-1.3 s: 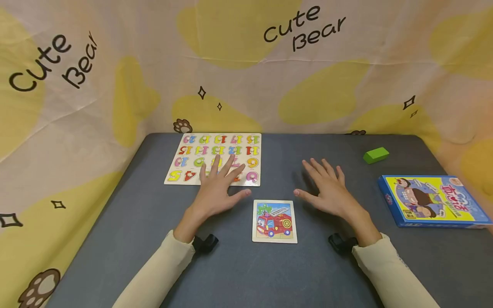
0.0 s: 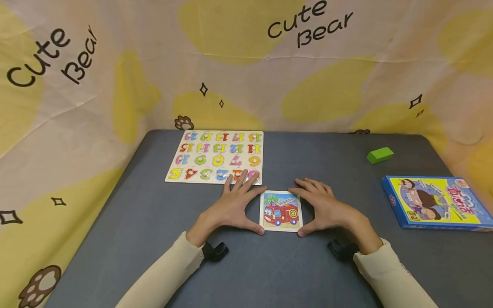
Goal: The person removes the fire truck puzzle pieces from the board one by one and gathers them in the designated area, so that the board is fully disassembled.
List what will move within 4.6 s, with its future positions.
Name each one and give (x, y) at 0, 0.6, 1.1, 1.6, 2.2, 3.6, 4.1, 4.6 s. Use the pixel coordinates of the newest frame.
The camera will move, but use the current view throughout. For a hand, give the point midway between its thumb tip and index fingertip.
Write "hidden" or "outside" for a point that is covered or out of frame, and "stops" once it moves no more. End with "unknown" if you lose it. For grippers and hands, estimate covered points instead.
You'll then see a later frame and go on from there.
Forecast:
left hand: (263, 209) (267, 214) (281, 244) (279, 248) unknown
right hand: (290, 212) (291, 209) (291, 199) (271, 198) (269, 199) (271, 200) (267, 197) (267, 197)

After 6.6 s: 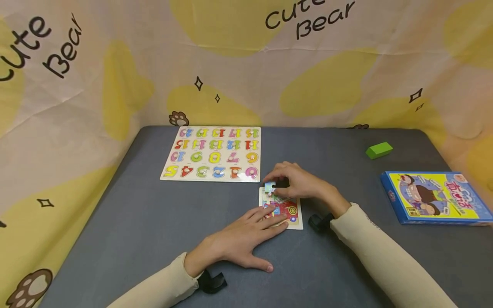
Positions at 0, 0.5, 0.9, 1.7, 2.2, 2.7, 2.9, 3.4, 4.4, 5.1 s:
green and blue corner puzzle piece: (270, 187) (288, 164) (289, 161) (283, 147) (278, 141) stops
right hand: (266, 189) (284, 164) (288, 160) (283, 147) (278, 140) (279, 136) (284, 134) (288, 153) (279, 195) (278, 196)

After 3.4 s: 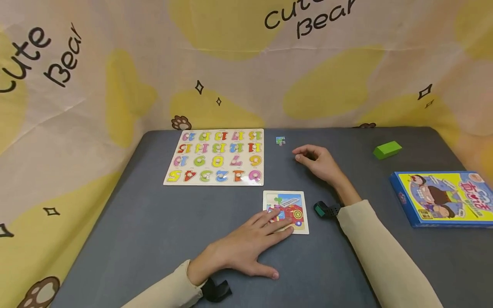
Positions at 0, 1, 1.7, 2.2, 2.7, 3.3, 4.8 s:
right hand: (292, 155) (282, 199) (282, 200) stops

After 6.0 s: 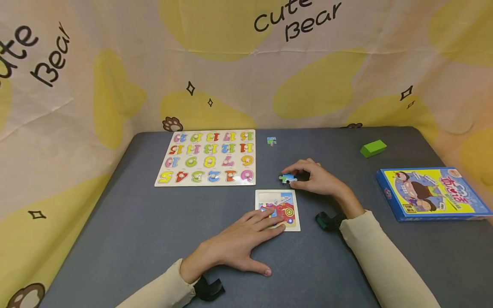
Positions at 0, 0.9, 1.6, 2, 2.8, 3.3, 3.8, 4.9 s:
blue edge puzzle piece with green tab: (287, 178) (292, 156) (292, 146) (291, 144) (290, 142) stops
right hand: (284, 180) (288, 157) (290, 146) (290, 143) (293, 142) (292, 140) (292, 139) (299, 153)

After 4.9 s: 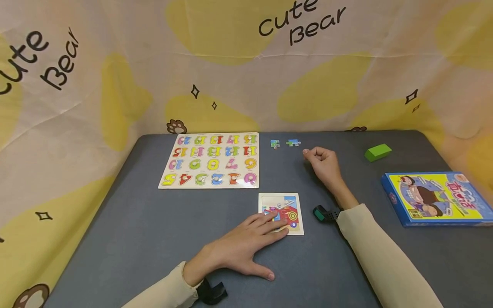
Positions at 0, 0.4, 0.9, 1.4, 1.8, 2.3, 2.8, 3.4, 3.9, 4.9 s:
right hand: (303, 156) (291, 177) (285, 202) (286, 207) (286, 208) (286, 208) (284, 204) (285, 203) (285, 202) (287, 196)

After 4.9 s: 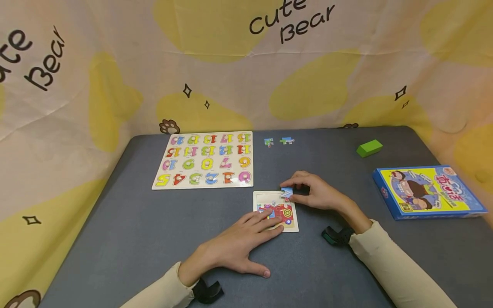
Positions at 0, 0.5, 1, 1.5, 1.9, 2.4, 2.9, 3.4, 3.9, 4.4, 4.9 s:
blue corner puzzle piece with red tab: (287, 192) (288, 187) (290, 184) (301, 169) (308, 156) (309, 148) (308, 144) (308, 144) (307, 141) stops
right hand: (282, 194) (284, 189) (286, 185) (298, 169) (305, 157) (306, 147) (307, 142) (307, 145) (306, 140) (307, 139) (309, 137)

